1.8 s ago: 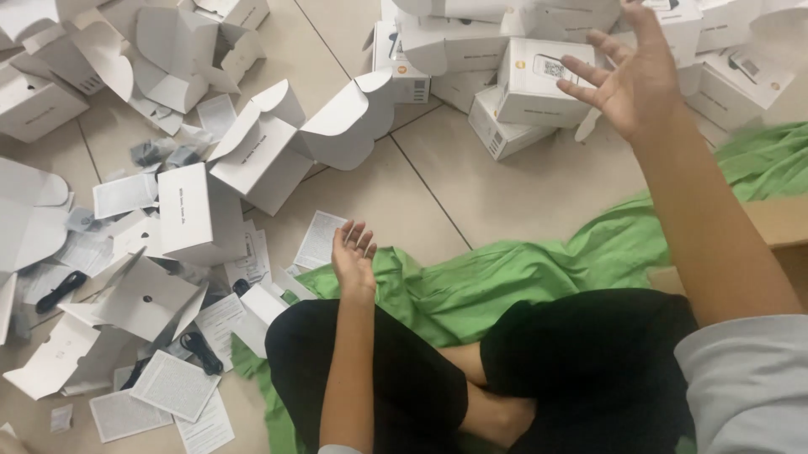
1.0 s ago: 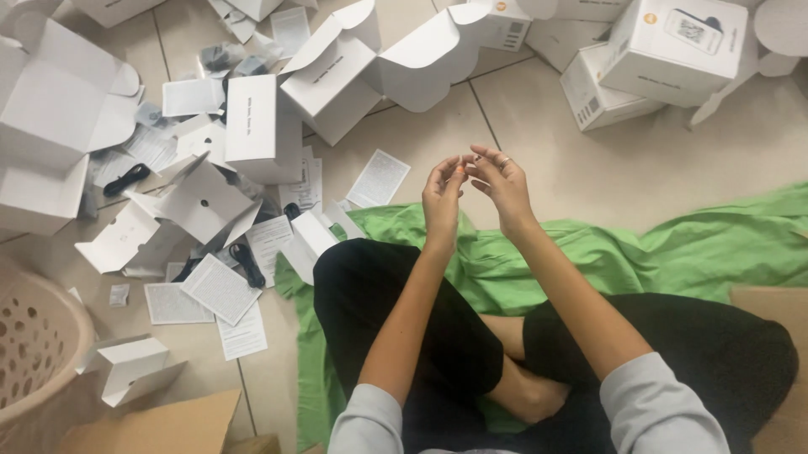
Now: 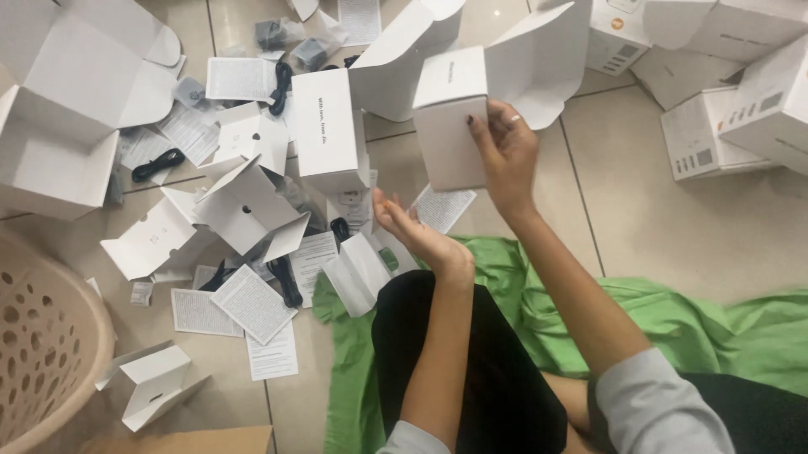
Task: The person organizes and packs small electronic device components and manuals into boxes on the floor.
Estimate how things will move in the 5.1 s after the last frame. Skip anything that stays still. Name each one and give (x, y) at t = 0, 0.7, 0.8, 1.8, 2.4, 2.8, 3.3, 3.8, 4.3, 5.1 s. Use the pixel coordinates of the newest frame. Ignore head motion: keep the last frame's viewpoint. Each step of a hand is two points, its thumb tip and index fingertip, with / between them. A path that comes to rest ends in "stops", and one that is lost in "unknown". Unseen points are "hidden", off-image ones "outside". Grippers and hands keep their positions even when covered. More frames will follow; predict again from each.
open white product box: (457, 113) (610, 218) (614, 221) (577, 136) stops
left hand: (386, 211)/(380, 192) (564, 261)/(545, 238) (568, 255)/(550, 222) (717, 272)/(763, 237) outside outside outside outside outside outside
right hand: (475, 119)/(473, 106) (585, 292)/(581, 276) (593, 292)/(596, 272) outside outside outside outside outside outside outside

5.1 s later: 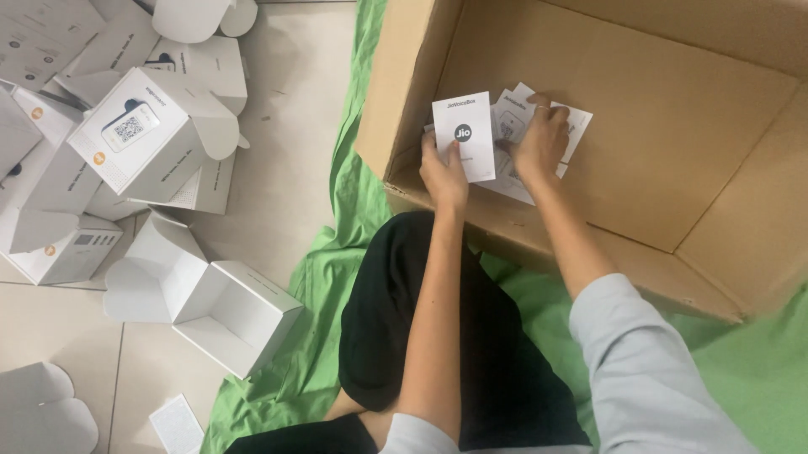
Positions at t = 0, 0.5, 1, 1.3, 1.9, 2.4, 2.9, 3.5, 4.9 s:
white Jio logo booklet: (463, 136) (452, 132) (478, 145) (480, 150) (456, 165) stops
white QR code card: (513, 121) (521, 114) (536, 150) (501, 163) (438, 146) (442, 139) (455, 138) (439, 142) (438, 136)
folded Jio instruction leaflet: (477, 129) (488, 130) (488, 130) (488, 130) (486, 126) (624, 111) (583, 113) hidden hidden
white QR code card: hidden hidden hidden hidden (537, 141) (611, 204) (591, 205) stops
left hand: (455, 142)/(442, 131) (445, 140)/(432, 130) (457, 135)/(458, 131) (486, 138)/(490, 134) (422, 137)/(426, 133) (426, 135)/(419, 131) (430, 134)/(425, 130) (417, 129)/(426, 126) (422, 131)/(422, 130)
right hand: (498, 146)/(532, 103) (546, 107)/(547, 98) (570, 105)/(570, 102) (533, 114)/(535, 113) (469, 174)/(460, 137) (571, 136)/(634, 96) (578, 113)/(586, 106) (493, 166)/(500, 128) (484, 118)/(466, 123)

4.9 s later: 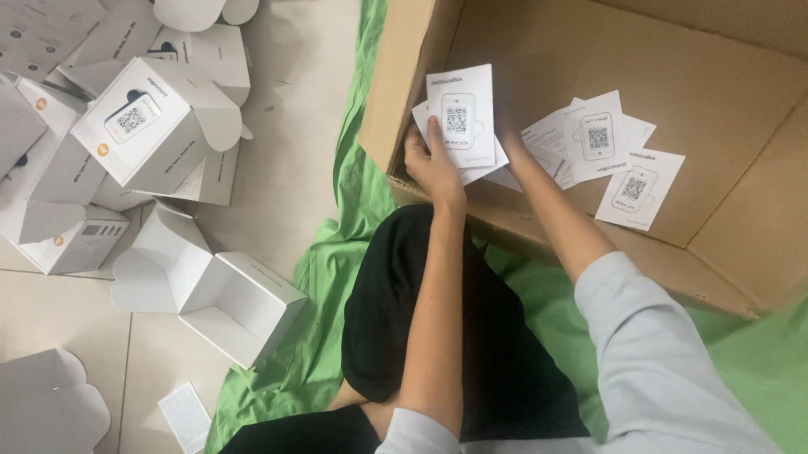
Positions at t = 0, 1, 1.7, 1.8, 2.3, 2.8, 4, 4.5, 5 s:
white Jio logo booklet: (476, 149) (464, 157) (460, 157) (458, 155) (460, 151) (460, 144) (468, 149) (468, 154) (464, 156)
white QR code card: (460, 117) (447, 126) (443, 126) (441, 122) (443, 117) (444, 111) (453, 113) (454, 119) (449, 120)
folded Jio instruction leaflet: hidden hidden hidden (467, 82) (515, 111) (507, 117) (508, 146) (531, 127) (521, 106)
left hand: (433, 119)/(432, 118) (417, 129)/(418, 126) (412, 127)/(416, 120) (411, 125)/(414, 119) (412, 119)/(417, 116) (411, 114)/(416, 111) (420, 114)/(424, 111) (421, 118)/(426, 118) (418, 121)/(423, 121)
right hand: (495, 102)/(477, 108) (487, 125)/(492, 128) (465, 117)/(449, 119) (475, 127)/(475, 126) (527, 129)/(570, 78) (516, 141)/(521, 112) (517, 166)/(512, 130) (515, 146)/(528, 114) (534, 117)/(534, 131)

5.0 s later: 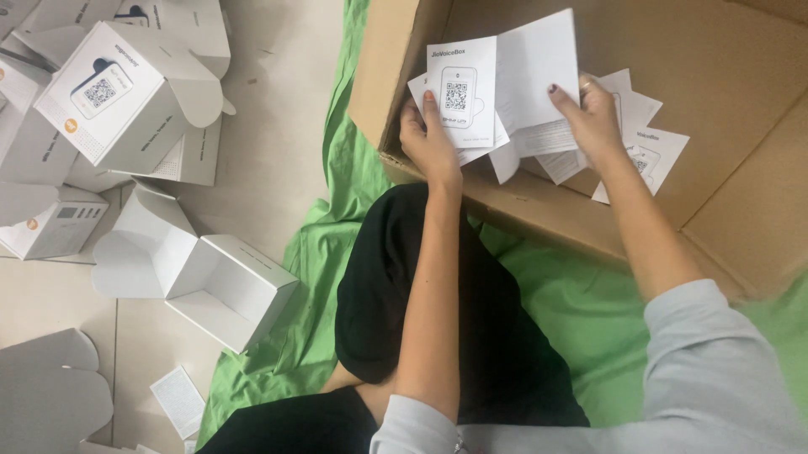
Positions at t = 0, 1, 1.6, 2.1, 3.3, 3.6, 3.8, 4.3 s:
white Jio logo booklet: (475, 132) (481, 125) (488, 113) (478, 103) (82, 430) outside outside outside
white QR code card: (460, 93) (465, 84) (473, 72) (457, 69) (219, 293) (191, 356) (235, 346) (224, 350)
folded Jio instruction leaflet: (537, 78) (621, 54) (712, 11) (675, 56) hidden hidden hidden hidden
left hand: (426, 94)/(431, 94) (431, 84)/(436, 83) (437, 74)/(442, 74) (425, 80)/(433, 72) (179, 310)/(176, 289) (182, 430)/(192, 409) (178, 422)/(183, 403) (186, 403)/(195, 378)
right hand: (549, 91)/(548, 107) (646, 67)/(640, 66) (653, 50)/(638, 35) (691, 49)/(748, 36) (277, 258)/(272, 245) (209, 338)/(213, 319) (255, 323)/(259, 318) (244, 328)/(244, 322)

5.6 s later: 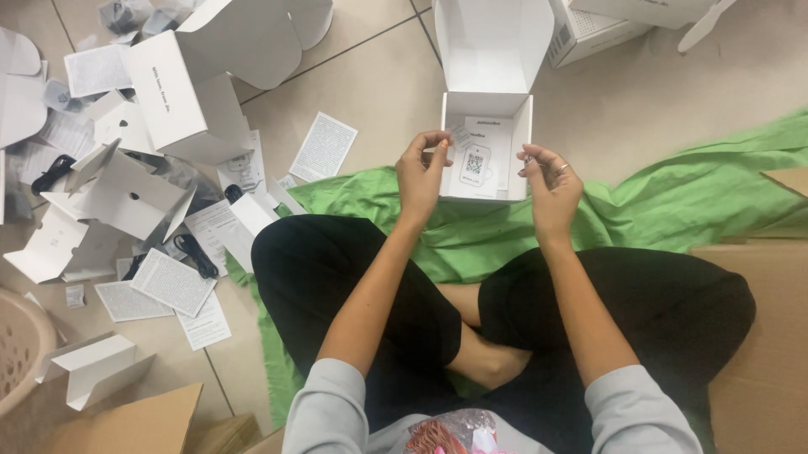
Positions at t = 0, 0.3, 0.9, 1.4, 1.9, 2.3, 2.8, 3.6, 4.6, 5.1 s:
open white product box: (487, 134) (487, 134) (480, 134) (485, 134) (476, 135) (476, 135) (477, 123) (481, 156) stops
white QR code card: (476, 161) (476, 161) (472, 154) (527, 94) (496, 124) (488, 137) (473, 171) stops
folded white cardboard insert: (98, 368) (98, 368) (98, 368) (98, 368) (98, 368) (98, 368) (98, 368) (98, 368) (77, 384) (243, 229)
left hand: (445, 143)/(447, 136) (454, 143)/(451, 141) (444, 171)/(441, 137) (446, 164)/(445, 137) (450, 139)/(444, 123) (449, 151)/(442, 134) (456, 151)/(445, 138) (201, 286)/(187, 268) (143, 358)/(127, 367) (313, 243)/(311, 239)
right hand: (529, 161)/(527, 147) (537, 160)/(541, 146) (463, 180)/(498, 129) (545, 96)/(549, 85) (527, 132)/(528, 119) (521, 142)/(541, 110) (500, 155)/(514, 118) (198, 303)/(174, 286) (185, 299)/(171, 288) (308, 235)/(282, 203)

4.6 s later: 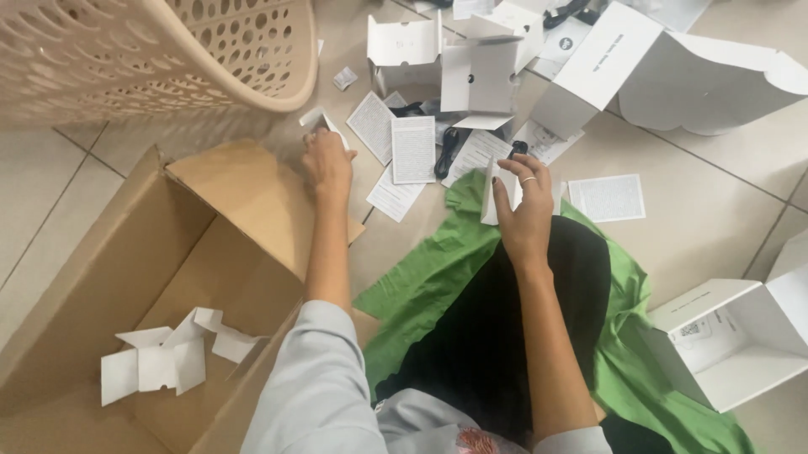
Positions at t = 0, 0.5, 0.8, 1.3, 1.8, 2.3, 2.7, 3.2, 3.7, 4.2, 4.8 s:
folded white cardboard insert: (321, 126) (763, 258) outside outside outside outside outside outside outside outside outside
left hand: (353, 154)/(336, 146) (687, 288)/(697, 286) (785, 402)/outside (759, 384)/outside (756, 367)/(802, 376) (760, 362)/(806, 371) (767, 353)/(807, 358) (764, 356)/outside (767, 378)/outside (768, 396)/outside (773, 366)/outside
right hand: (497, 183)/(502, 165) (709, 285)/(802, 272) (806, 411)/outside (756, 416)/(798, 412) outside (781, 425)/outside (780, 427)/outside (740, 419)/(806, 427) (785, 433)/outside outside outside

